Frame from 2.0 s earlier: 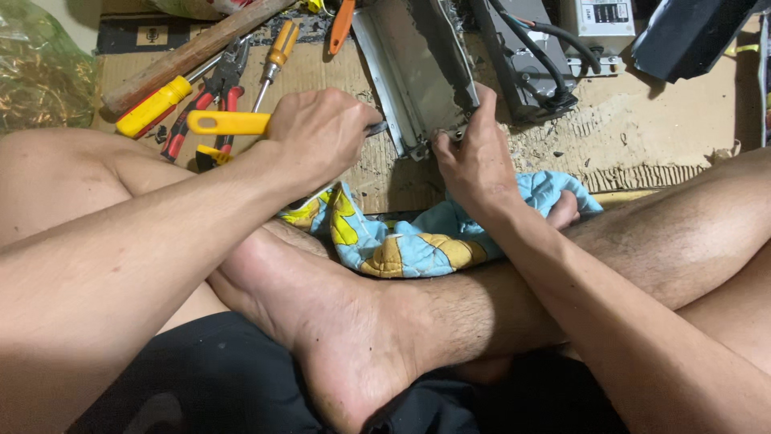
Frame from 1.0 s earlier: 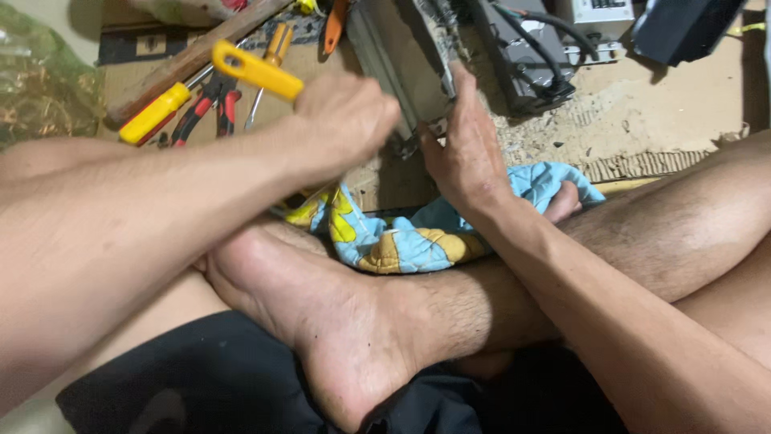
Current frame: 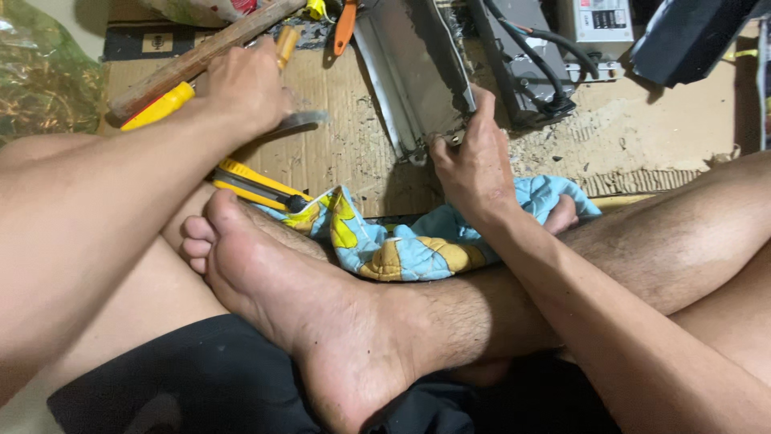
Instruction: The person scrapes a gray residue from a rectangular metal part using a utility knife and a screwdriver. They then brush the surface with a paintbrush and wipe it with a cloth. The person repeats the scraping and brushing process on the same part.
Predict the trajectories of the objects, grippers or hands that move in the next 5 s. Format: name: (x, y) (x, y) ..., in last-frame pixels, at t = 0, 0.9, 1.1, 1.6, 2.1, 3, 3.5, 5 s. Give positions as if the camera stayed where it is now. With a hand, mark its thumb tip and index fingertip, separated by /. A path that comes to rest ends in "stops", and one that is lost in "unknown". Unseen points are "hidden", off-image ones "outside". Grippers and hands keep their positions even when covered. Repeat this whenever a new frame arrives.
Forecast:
gray rectangular metal casing: (416, 68) (402, 85) (440, 82) (451, 89) (448, 87) (452, 79) (456, 73) (456, 82)
yellow-handled knife: (247, 123) (233, 141) stops
flathead screwdriver with amber handle: (281, 60) (317, 168) (335, 181) (344, 187) (353, 193) hidden hidden hidden
left hand: (288, 97)/(269, 69) (365, 170)/(355, 153) (358, 170)/(360, 162) (375, 207)/(386, 212) (372, 172)/(378, 179) (392, 205)/(399, 194) (388, 197)/(397, 182) (390, 181)/(398, 166)
right hand: (444, 139)/(463, 95) (417, 157)/(423, 153) (467, 150)/(473, 143) (477, 147)/(481, 136) (474, 145)/(478, 119) (474, 140)/(484, 119) (475, 141)/(484, 122) (485, 137)/(492, 119)

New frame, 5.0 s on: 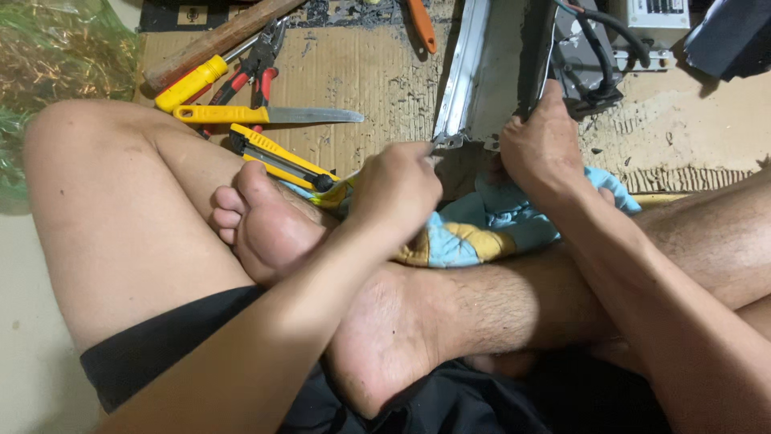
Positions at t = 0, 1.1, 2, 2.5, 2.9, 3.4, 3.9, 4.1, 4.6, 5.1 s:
left hand: (423, 163)/(431, 148) (423, 180)/(429, 177) (419, 196)/(428, 174) (424, 186)/(430, 168) (425, 190)/(434, 172) (430, 190)/(436, 169) (427, 195)/(433, 177) (424, 198)/(428, 169) (432, 190)/(435, 167) (431, 199)/(433, 177)
right hand: (524, 123)/(532, 105) (513, 136)/(526, 119) (516, 135)/(521, 124) (513, 138)/(518, 123) (514, 137)/(522, 122) (516, 137)/(523, 122) (517, 136)/(526, 119) (515, 132)/(525, 116) (516, 131)/(528, 113) (512, 136)/(521, 119)

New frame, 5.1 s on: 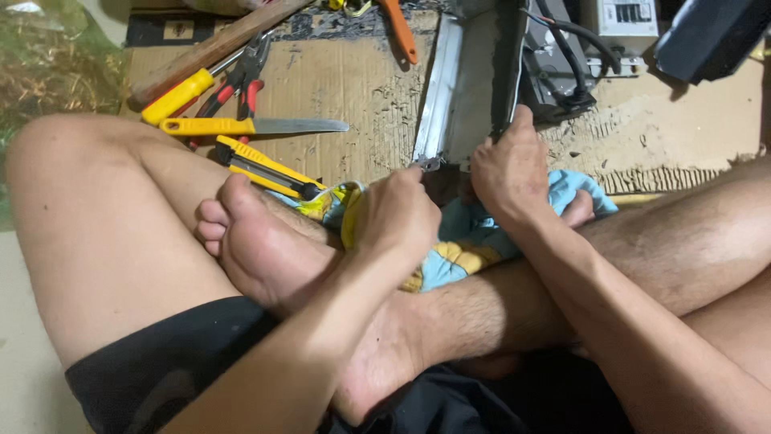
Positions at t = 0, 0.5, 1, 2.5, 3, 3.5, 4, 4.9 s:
gray rectangular metal casing: (475, 77) (479, 68) (461, 86) (444, 100) (444, 94) (450, 89) stops
flathead screwdriver with amber handle: (382, 199) (381, 198) (363, 173) (358, 179) (373, 189) (361, 172) (379, 189) (380, 188)
left hand: (416, 205)/(418, 184) (415, 191)/(421, 178) (387, 188)/(404, 171) (370, 182)/(396, 177) (388, 182)/(401, 184) (371, 166)/(397, 162) (382, 185)/(392, 194) (400, 181)/(391, 197)
right hand: (493, 142)/(502, 126) (495, 134)/(509, 118) (492, 148)/(497, 128) (501, 160)/(498, 151) (497, 139)/(492, 134) (497, 139)/(498, 129) stops

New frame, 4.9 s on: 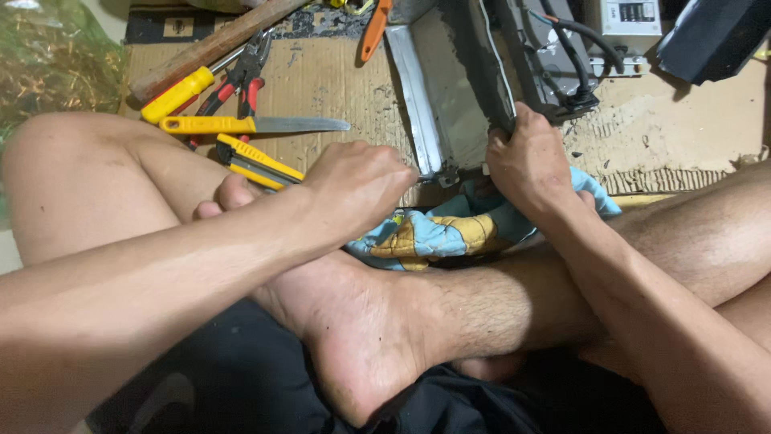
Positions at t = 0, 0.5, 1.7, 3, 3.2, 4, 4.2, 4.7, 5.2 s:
gray rectangular metal casing: (449, 87) (440, 85) (441, 82) (470, 65) (471, 66) (459, 75) (456, 74) (448, 77) (447, 78)
yellow-handled knife: (254, 124) (254, 124) (254, 124) (254, 124) (254, 124) (330, 116) (334, 133) (339, 129) (334, 122)
flathead screwdriver with amber handle: (379, 187) (378, 185) hidden hidden (355, 156) (355, 138) stops
left hand: (399, 180)/(390, 196) (384, 181)/(378, 194) (393, 195)/(394, 196) (393, 188)/(412, 187) (358, 160)/(365, 156) (392, 126)/(364, 133) (393, 148)/(372, 159) (377, 148)/(368, 163) (373, 146)/(366, 155)

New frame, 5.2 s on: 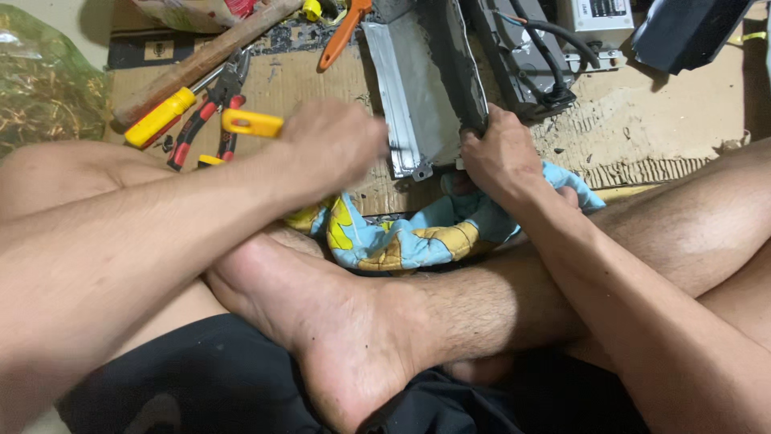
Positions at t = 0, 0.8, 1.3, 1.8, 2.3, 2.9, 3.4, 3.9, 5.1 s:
yellow-handled knife: (313, 135) (297, 147) (311, 155) (293, 141) (298, 165) (300, 162) (296, 157) (298, 161) (293, 165)
left hand: (355, 155)/(350, 165) (351, 159)/(347, 169) (372, 163)/(356, 170) (337, 155)/(327, 168) (356, 177)/(345, 180) (367, 168)/(350, 171) (360, 161)/(345, 165) (360, 166)/(348, 170) (356, 168)/(343, 170)

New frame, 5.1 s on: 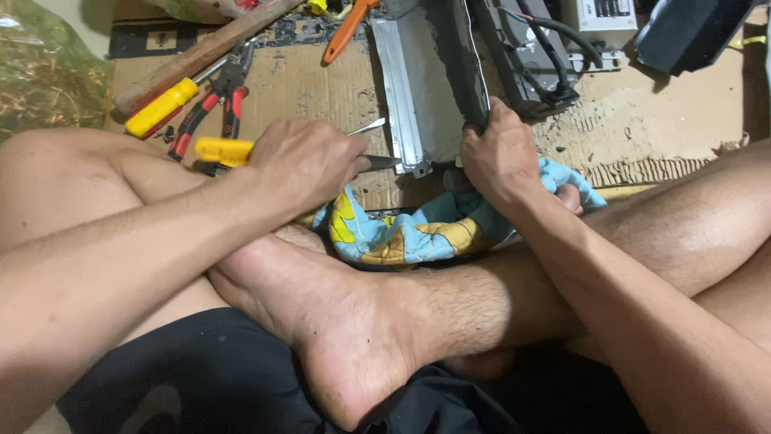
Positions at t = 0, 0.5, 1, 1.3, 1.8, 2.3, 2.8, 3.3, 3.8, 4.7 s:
gray rectangular metal casing: (430, 80) (428, 81) (426, 82) (417, 82) (414, 86) (402, 81) (380, 76) (339, 103) stops
yellow-handled knife: (298, 157) (303, 159) (322, 141) (329, 131) (313, 135) (299, 139) (280, 103) (331, 85) (335, 96) (332, 85)
left hand: (359, 163)/(346, 164) (365, 169)/(357, 166) (375, 158)/(359, 163) (384, 154)/(367, 168) (384, 161)/(354, 158) (351, 157)/(344, 165) (324, 101)/(336, 116) (403, 143)/(385, 141) (416, 146)/(395, 144) (414, 149)/(384, 142)
right hand: (476, 132)/(476, 118) (475, 131)/(480, 117) (476, 129)/(472, 116) (472, 134)/(473, 106) (466, 130)/(480, 89) (450, 103)/(464, 108) (447, 122)/(465, 96) (423, 103)/(428, 98) (434, 107)/(441, 98) (432, 102)/(450, 107)

